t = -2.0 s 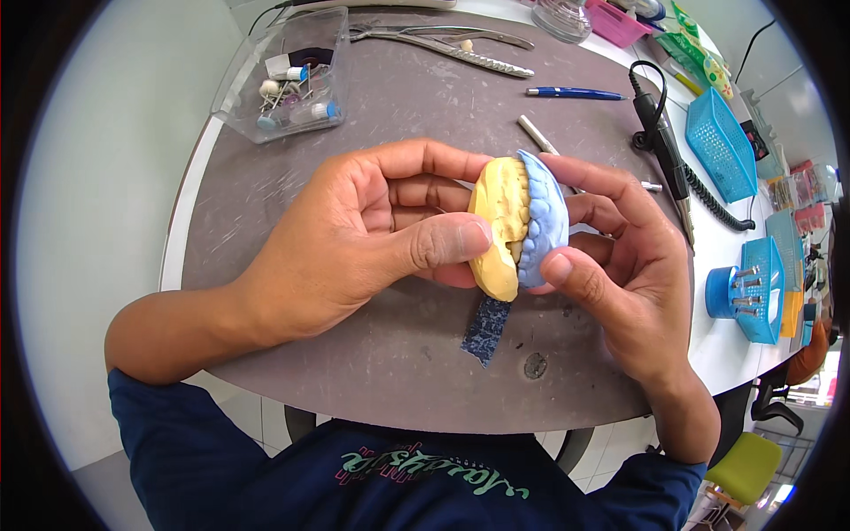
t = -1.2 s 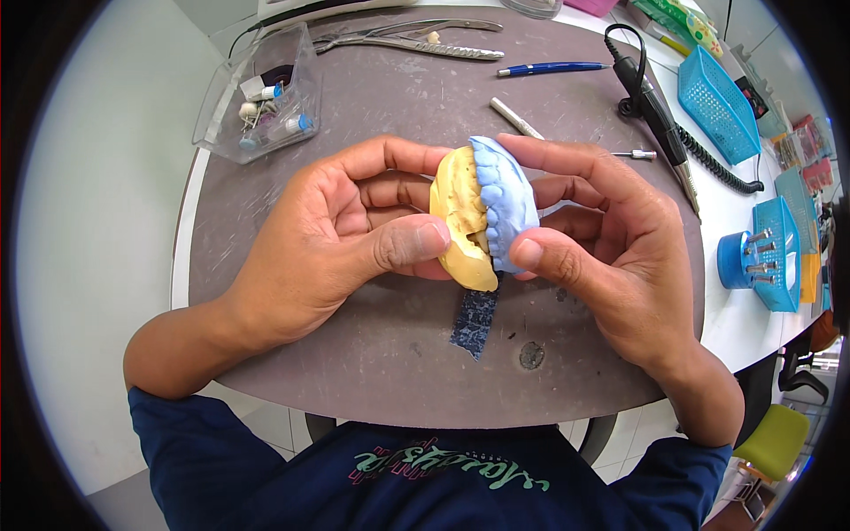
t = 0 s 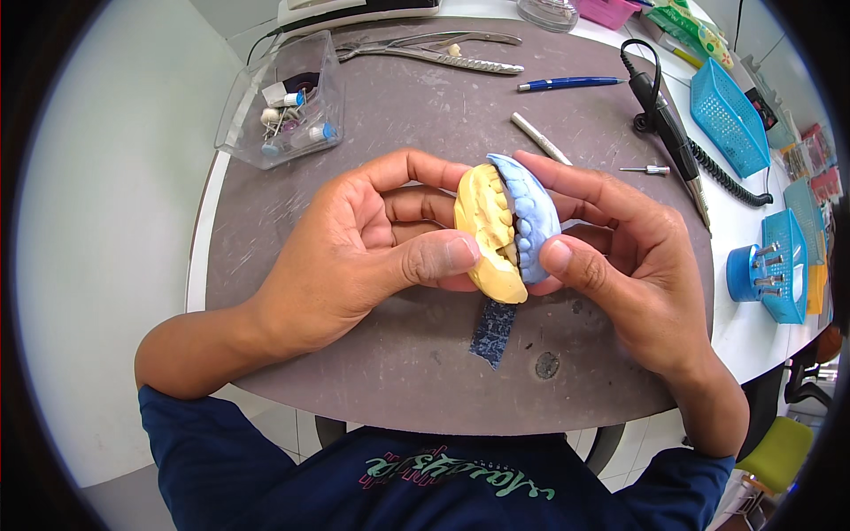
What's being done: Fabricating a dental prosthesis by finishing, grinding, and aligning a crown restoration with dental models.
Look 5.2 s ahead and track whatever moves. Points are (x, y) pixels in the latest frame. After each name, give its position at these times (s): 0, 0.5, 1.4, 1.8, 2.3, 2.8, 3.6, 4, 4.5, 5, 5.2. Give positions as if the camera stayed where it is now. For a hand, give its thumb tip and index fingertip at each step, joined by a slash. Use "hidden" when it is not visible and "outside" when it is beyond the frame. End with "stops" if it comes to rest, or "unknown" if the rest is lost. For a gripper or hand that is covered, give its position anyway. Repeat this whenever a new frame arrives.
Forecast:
yellow dental model: (486, 232) (485, 237) (488, 234) (490, 238) (492, 238) (459, 206) (444, 196) (447, 192) (457, 193) stops
blue dental model: (530, 218) (529, 222) (555, 211) (546, 215) (539, 221) (662, 231) (671, 282) stops
small tooth-colored dental crown: (510, 252) (508, 252) (504, 259) (512, 263) (514, 263) (483, 213) (458, 200) (457, 193) (441, 165) (576, 385) (588, 391)
black and silver rotary handpiece: (668, 137) (668, 137) (668, 137) (668, 137) (668, 137) (668, 137) (662, 116) (685, 89) (783, 217) (715, 460) (715, 468)
left hand: (483, 242)/(475, 177) (486, 243)/(477, 179) (476, 251)/(489, 168) (479, 251)/(486, 172) (484, 248)/(484, 177) (448, 230)/(465, 148) (436, 217)/(443, 188) (445, 199)/(441, 186) (443, 189)/(447, 168) (558, 391)/(583, 366) (568, 402)/(576, 377)
right hand: (544, 251)/(523, 160) (542, 256)/(519, 165) (574, 249)/(547, 150) (565, 256)/(542, 159) (555, 262)/(540, 163) (678, 275)/(675, 199) (674, 151)/(705, 178) (702, 121)/(711, 170) (798, 192)/(741, 172) (690, 424)/(683, 373) (683, 420)/(661, 412)

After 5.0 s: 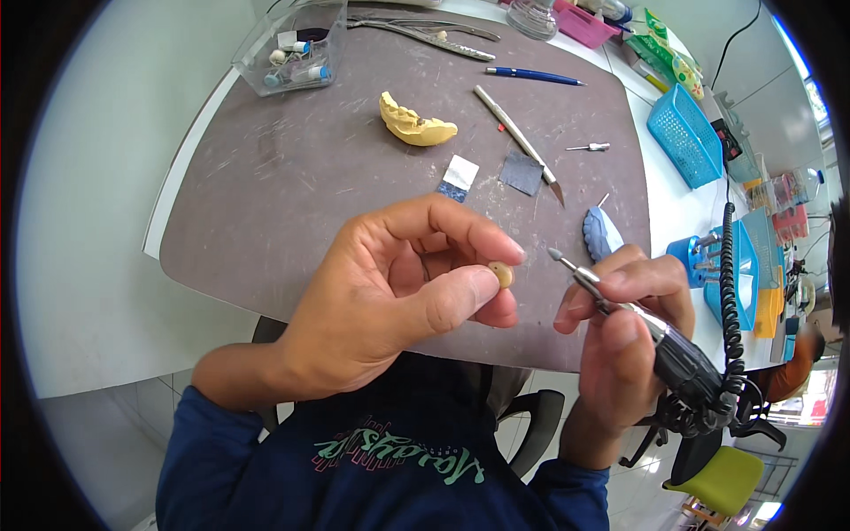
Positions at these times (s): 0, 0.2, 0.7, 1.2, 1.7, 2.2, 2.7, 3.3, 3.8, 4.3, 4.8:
small tooth-colored dental crown: (501, 275) (514, 291) (507, 301) (565, 307) (549, 284) (554, 297) (554, 305) stops
black and silver rotary handpiece: (657, 340) (667, 367) (716, 312) (746, 369) (654, 358) (630, 373) (627, 355) (628, 346) (631, 347) (625, 333) (634, 337)
left hand: (483, 280)/(506, 255) (494, 299)/(502, 274) (506, 307)/(506, 276) (550, 318)/(565, 288) (533, 292)/(538, 264) (532, 312)/(526, 288) (535, 318)/(523, 292) stops
right hand: (621, 321)/(609, 279) (615, 327)/(592, 333) (659, 348)/(655, 312) (766, 350)/(714, 386) (583, 356)/(634, 310) (520, 369)/(599, 345) (523, 376)/(593, 346) (533, 387)/(601, 349) (530, 387)/(601, 346) (531, 383)/(599, 347) (530, 378)/(599, 346)

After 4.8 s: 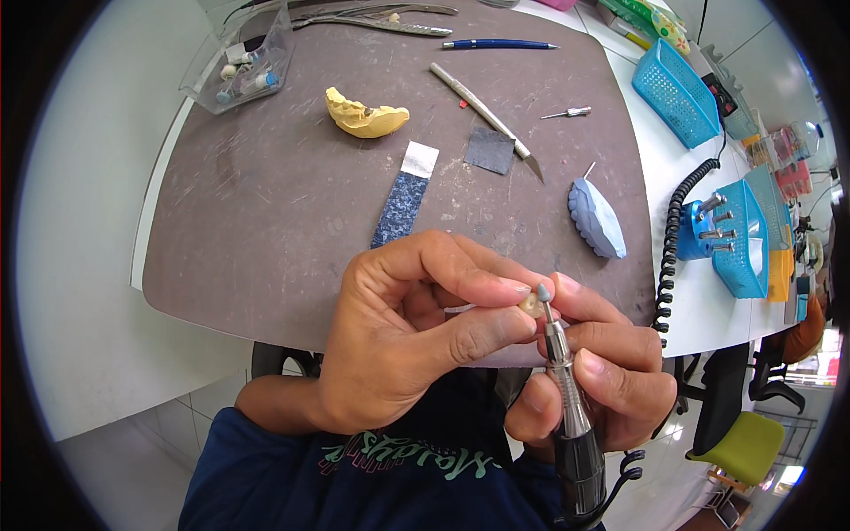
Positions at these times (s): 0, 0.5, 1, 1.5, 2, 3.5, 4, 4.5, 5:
left hand: (514, 319)/(491, 294) (516, 323)/(493, 298) (516, 321)/(493, 296) (519, 323)/(496, 298) (520, 325)/(493, 303) (517, 331)/(496, 308) (521, 330)/(494, 309) (518, 330)/(495, 306) (513, 310)/(503, 271)
right hand: (504, 394)/(587, 352) (506, 393)/(588, 354) (509, 402)/(589, 363) (509, 405)/(585, 366) (506, 407)/(582, 366) (508, 413)/(579, 368) (507, 412)/(583, 365) (503, 415)/(583, 370) (514, 418)/(597, 368)

